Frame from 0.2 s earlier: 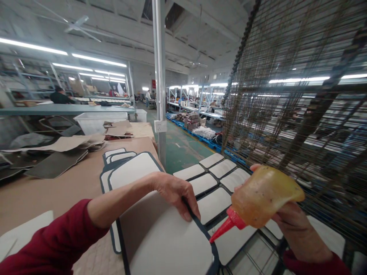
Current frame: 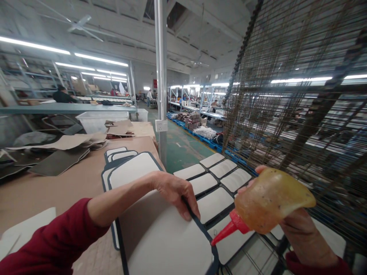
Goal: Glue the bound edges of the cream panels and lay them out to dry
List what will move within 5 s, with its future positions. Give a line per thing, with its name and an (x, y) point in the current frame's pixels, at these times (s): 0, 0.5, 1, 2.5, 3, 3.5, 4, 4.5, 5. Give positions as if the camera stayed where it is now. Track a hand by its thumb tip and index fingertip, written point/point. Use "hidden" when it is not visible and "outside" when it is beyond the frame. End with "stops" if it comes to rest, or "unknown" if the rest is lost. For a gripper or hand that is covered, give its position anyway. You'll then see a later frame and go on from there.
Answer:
cream panel with dark bound edge: (159, 224) (150, 215) (142, 210) (135, 206) (137, 202) (143, 202) stops
glue squeeze bottle with red nozzle: (270, 201) (272, 199) (262, 195) (248, 210) (251, 210) (253, 205) (244, 195) (233, 193) (220, 192)
left hand: (192, 235)/(199, 233) (186, 215)/(192, 211) (180, 197)/(182, 200) (169, 181)/(173, 185) (166, 177)/(168, 177) (164, 168)/(169, 168) (163, 168)/(168, 170) (160, 166)/(164, 168) (159, 166)/(160, 168)
right hand: (269, 206)/(256, 171) (274, 202)/(270, 174) (258, 199)/(264, 181) (246, 210)/(248, 188) (247, 211)/(251, 186) (245, 207)/(266, 194) (239, 195)/(256, 186) (227, 194)/(240, 182) (218, 190)/(226, 183)

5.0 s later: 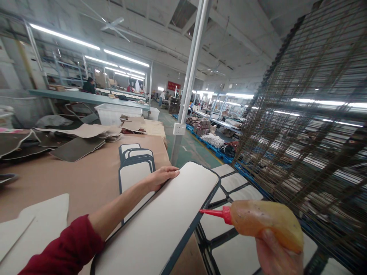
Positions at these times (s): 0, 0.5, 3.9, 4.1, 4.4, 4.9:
cream panel with dark bound edge: (166, 214) (170, 213) (186, 175) (186, 178) (180, 192) (179, 202)
glue squeeze bottle with red nozzle: (262, 221) (259, 225) hidden hidden (281, 204) (279, 194)
left hand: (185, 174)/(182, 176) (188, 168)/(183, 170) (175, 148)/(173, 149) (176, 148)/(174, 150) (185, 153)/(181, 154) (192, 160)/(188, 159)
right hand: (262, 218)/(267, 211) (257, 226)/(268, 215) unknown

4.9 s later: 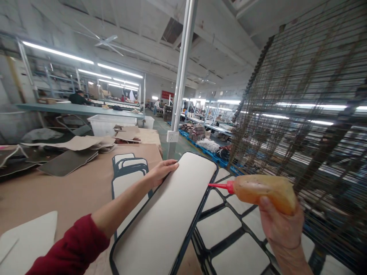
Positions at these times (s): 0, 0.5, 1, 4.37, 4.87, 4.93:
cream panel with dark bound edge: (172, 208) (171, 210) (171, 209) (209, 191) (198, 202) (196, 201)
glue squeeze bottle with red nozzle: (262, 191) (246, 225) (273, 190) (239, 227) (272, 229) (277, 229)
left hand: (184, 166)/(181, 165) (184, 164)/(180, 164) (184, 169)/(181, 168) (182, 199)/(185, 199) (203, 188)/(206, 174) (204, 189)/(207, 180)
right hand: (258, 193)/(274, 182) (241, 235)/(251, 216) (268, 189)/(284, 184) (248, 229)/(240, 222) unknown

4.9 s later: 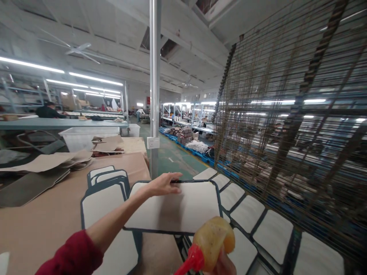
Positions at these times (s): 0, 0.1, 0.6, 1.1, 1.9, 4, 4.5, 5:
cream panel with dark bound edge: (175, 207) (174, 207) (151, 217) (145, 227) (139, 228) (144, 218) (146, 222) (144, 223)
glue squeeze bottle with red nozzle: (241, 221) (245, 221) (280, 216) (262, 204) (263, 221) (268, 239) (256, 232) (243, 226)
left hand: (180, 192)/(184, 177) (180, 193)/(185, 183) (170, 199)/(169, 198) (163, 202)/(168, 202) (157, 200)/(164, 204) (153, 192)/(161, 193) (153, 195)/(161, 194) (151, 195)/(159, 196)

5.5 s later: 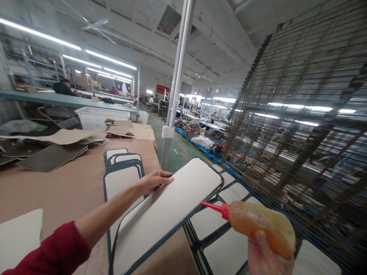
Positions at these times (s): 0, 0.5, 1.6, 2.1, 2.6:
cream panel with dark bound edge: (169, 206) (173, 208) (186, 198) (188, 193) (188, 198)
glue squeeze bottle with red nozzle: (259, 225) (258, 227) (254, 233) (258, 228) (262, 222)
left hand: (177, 181)/(179, 184) (181, 180)/(181, 184) (194, 175)/(189, 175) (195, 170)/(189, 171) (197, 173)/(188, 173)
right hand: (257, 222)/(270, 219) (256, 227)/(268, 219) (245, 239)/(256, 222) unknown

